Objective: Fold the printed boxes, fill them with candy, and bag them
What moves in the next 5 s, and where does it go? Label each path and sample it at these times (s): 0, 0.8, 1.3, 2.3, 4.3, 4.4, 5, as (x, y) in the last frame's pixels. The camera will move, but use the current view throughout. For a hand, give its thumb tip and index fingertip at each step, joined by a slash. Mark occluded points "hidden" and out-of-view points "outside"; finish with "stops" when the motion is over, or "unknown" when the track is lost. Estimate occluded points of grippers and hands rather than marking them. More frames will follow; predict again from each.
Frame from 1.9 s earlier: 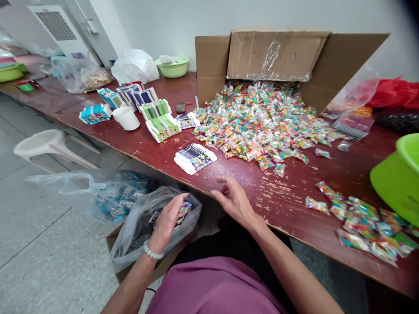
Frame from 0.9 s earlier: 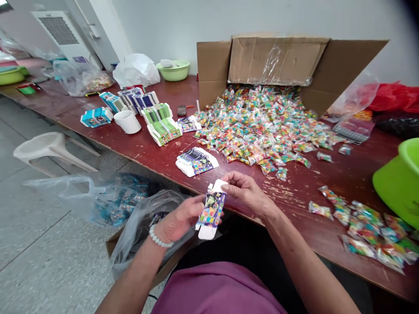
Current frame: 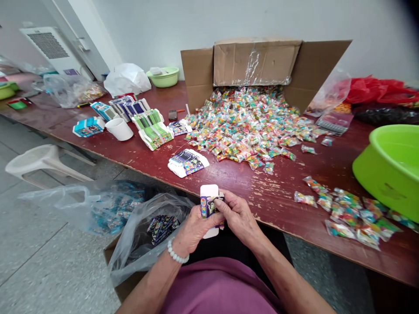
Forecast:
purple printed candy box: (209, 208) (212, 217) (209, 223) (214, 218) (188, 238) (194, 235) (195, 232)
left hand: (226, 215)/(225, 212) (213, 210)/(212, 202) (206, 201)/(219, 210) (217, 207)/(219, 199) (215, 241)/(215, 222) (211, 230)/(214, 222) (202, 205)/(213, 203)
right hand: (216, 200)/(208, 194) (218, 199)/(218, 193) (216, 203)/(216, 207) (236, 183)/(232, 182) unknown

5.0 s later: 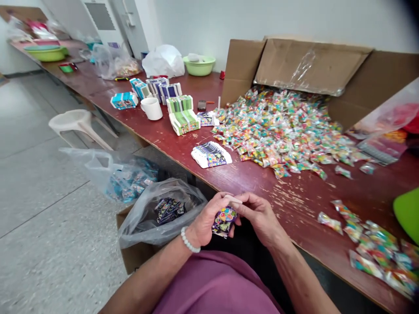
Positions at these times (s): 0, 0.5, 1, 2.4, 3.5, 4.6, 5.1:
purple printed candy box: (215, 159) (215, 159) (215, 159) (212, 157) (231, 196) (230, 211) (225, 217)
left hand: (229, 197)/(237, 199) (226, 191)/(239, 196) (222, 198)/(227, 196) (203, 170)/(204, 161) (251, 214)/(246, 211) (234, 200)/(235, 198) (230, 189)/(237, 191)
right hand: (233, 203)/(232, 207) (230, 205)/(233, 208) (216, 229)/(219, 205) (226, 158)/(228, 160) (237, 195)/(228, 202) (240, 195)/(238, 186) (234, 198)/(232, 202)

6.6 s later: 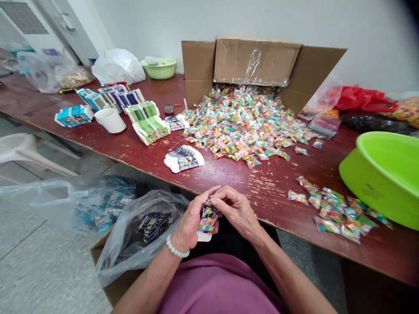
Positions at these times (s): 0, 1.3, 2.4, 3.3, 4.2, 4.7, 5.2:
purple printed candy box: (208, 220) (213, 211) (213, 218) (210, 222) (209, 223) (205, 222) (193, 222)
left hand: (207, 194)/(217, 189) (219, 216)/(221, 205) (215, 197)/(223, 205) (210, 198)/(218, 202) (207, 197)/(222, 201) (206, 200)/(218, 198) (188, 200)/(197, 202)

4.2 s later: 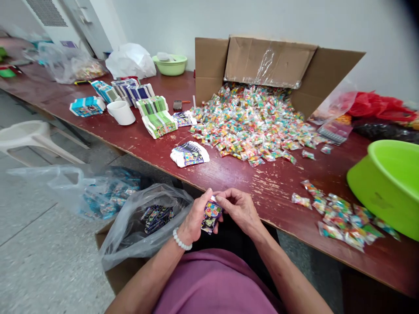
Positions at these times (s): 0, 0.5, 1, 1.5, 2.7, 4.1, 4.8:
purple printed candy box: (211, 215) (207, 215) (196, 214) hidden hidden hidden hidden
purple printed candy box: (193, 158) (193, 158) (193, 158) (193, 158) (196, 159) (216, 192) (220, 197)
left hand: (210, 190)/(225, 196) (209, 194)/(221, 194) (191, 193)/(200, 195) (185, 165)/(180, 154) (185, 158)/(185, 159) (235, 207)/(228, 205) (226, 200)/(217, 181)
right hand: (215, 197)/(219, 203) (213, 207)/(213, 206) (194, 225)/(192, 194) (215, 189)/(214, 183) (218, 184)/(218, 177) (214, 193)/(211, 191) (226, 189)/(228, 182)

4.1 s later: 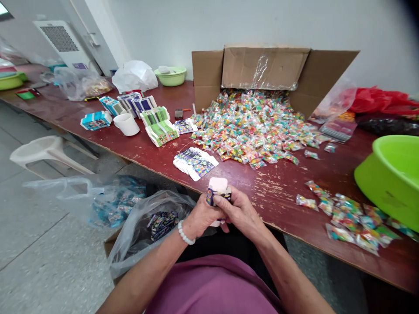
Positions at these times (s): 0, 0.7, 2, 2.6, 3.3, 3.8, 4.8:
purple printed candy box: (218, 197) (222, 202) (218, 215) (219, 216) (216, 219) (217, 218) (220, 215)
colorful wrapped candy packet: hidden hidden hidden hidden (268, 158) (270, 167) hidden
left hand: (237, 211)/(230, 209) (227, 204)/(218, 186) (216, 192)/(231, 214) (214, 190)/(228, 202) (222, 208)/(222, 201) unknown
right hand: (215, 198)/(212, 196) (228, 193)/(229, 187) (225, 199)/(225, 203) (221, 204)/(215, 197) (264, 159)/(264, 155) (267, 172)/(271, 170) (236, 199)/(237, 192)

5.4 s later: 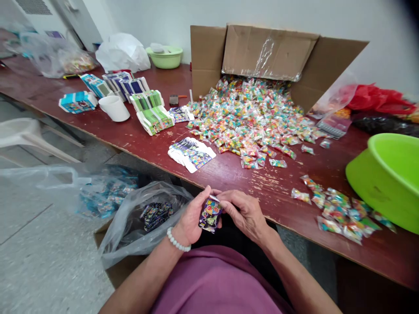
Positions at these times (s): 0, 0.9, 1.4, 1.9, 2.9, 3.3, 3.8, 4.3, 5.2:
purple printed candy box: (200, 156) (200, 156) (200, 156) (197, 159) (212, 199) (208, 185) (209, 191) (211, 201) (210, 209)
left hand: (212, 188)/(224, 193) (208, 192)/(216, 191) (164, 186)/(166, 182) (198, 166)/(192, 156) (220, 215)/(226, 209) (223, 209)/(221, 203) (215, 194)/(206, 181) (214, 196)/(210, 185) (205, 185)/(219, 211)
right hand: (221, 204)/(215, 204) (205, 223)/(210, 199) (210, 185)/(215, 170) (202, 160)/(212, 154) (212, 184)/(212, 177) (201, 195)/(205, 183) (215, 185)/(211, 174) (219, 184)/(217, 185) (215, 194)/(216, 195)

